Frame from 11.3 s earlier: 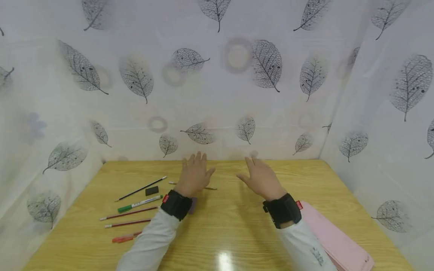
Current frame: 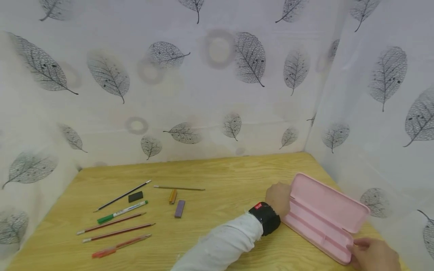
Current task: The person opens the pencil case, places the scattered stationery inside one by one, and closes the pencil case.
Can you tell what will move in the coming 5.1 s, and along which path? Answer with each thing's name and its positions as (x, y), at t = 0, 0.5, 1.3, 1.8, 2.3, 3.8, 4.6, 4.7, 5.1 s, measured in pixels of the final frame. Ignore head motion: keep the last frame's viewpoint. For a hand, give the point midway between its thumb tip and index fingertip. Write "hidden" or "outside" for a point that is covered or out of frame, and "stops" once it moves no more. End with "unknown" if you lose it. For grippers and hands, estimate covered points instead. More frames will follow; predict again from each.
pink pencil case: (324, 218) (311, 204) (263, 185) (243, 182) (237, 184) (230, 181) stops
left hand: (286, 199) (276, 194) (235, 186) (215, 188) (209, 192) (183, 170) (179, 194) (179, 194) (183, 196)

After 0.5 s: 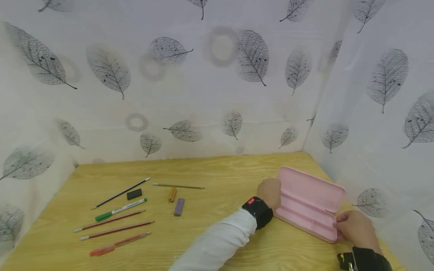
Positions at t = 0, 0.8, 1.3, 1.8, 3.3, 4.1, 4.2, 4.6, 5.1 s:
pink pencil case: (310, 203) (263, 184) (243, 181) (237, 182) (230, 180) stops
left hand: (276, 193) (235, 185) (215, 187) (210, 191) (183, 168) (179, 192) (179, 192) (183, 194) (187, 194)
right hand: (334, 224) (289, 196) (268, 190) (264, 189) (258, 188) stops

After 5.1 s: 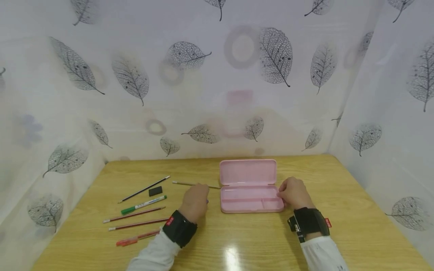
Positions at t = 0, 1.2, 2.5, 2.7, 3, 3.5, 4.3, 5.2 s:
purple eraser: hidden (232, 188) (237, 204) (237, 205) (237, 205) (233, 205) stops
left hand: (205, 200) (231, 190) (236, 205) (236, 206) (236, 206) (234, 203) (200, 178) (192, 188)

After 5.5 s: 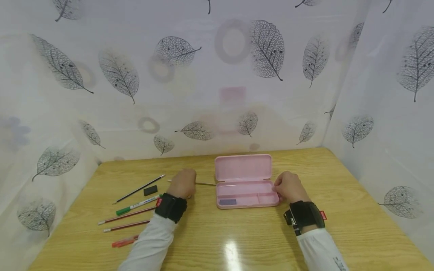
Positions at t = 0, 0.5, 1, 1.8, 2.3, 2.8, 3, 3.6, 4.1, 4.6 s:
orange eraser: hidden hidden hidden hidden (227, 187) (249, 200) stops
left hand: (190, 188) (195, 188) (199, 190) (201, 188) (228, 188) (250, 199) (249, 201) stops

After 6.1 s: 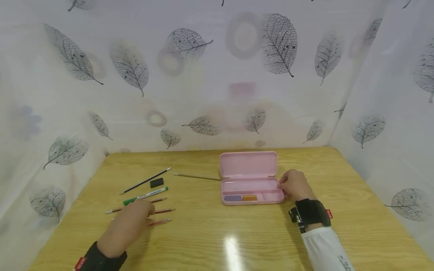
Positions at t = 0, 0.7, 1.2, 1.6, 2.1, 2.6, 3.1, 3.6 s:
red-orange capped pen: (157, 224) (157, 224) (163, 222) (162, 222) (165, 222) (177, 205) (218, 176) (256, 167)
left hand: (154, 221) (150, 224) (151, 224) (152, 224) (158, 223) (169, 208) (209, 179) (250, 171)

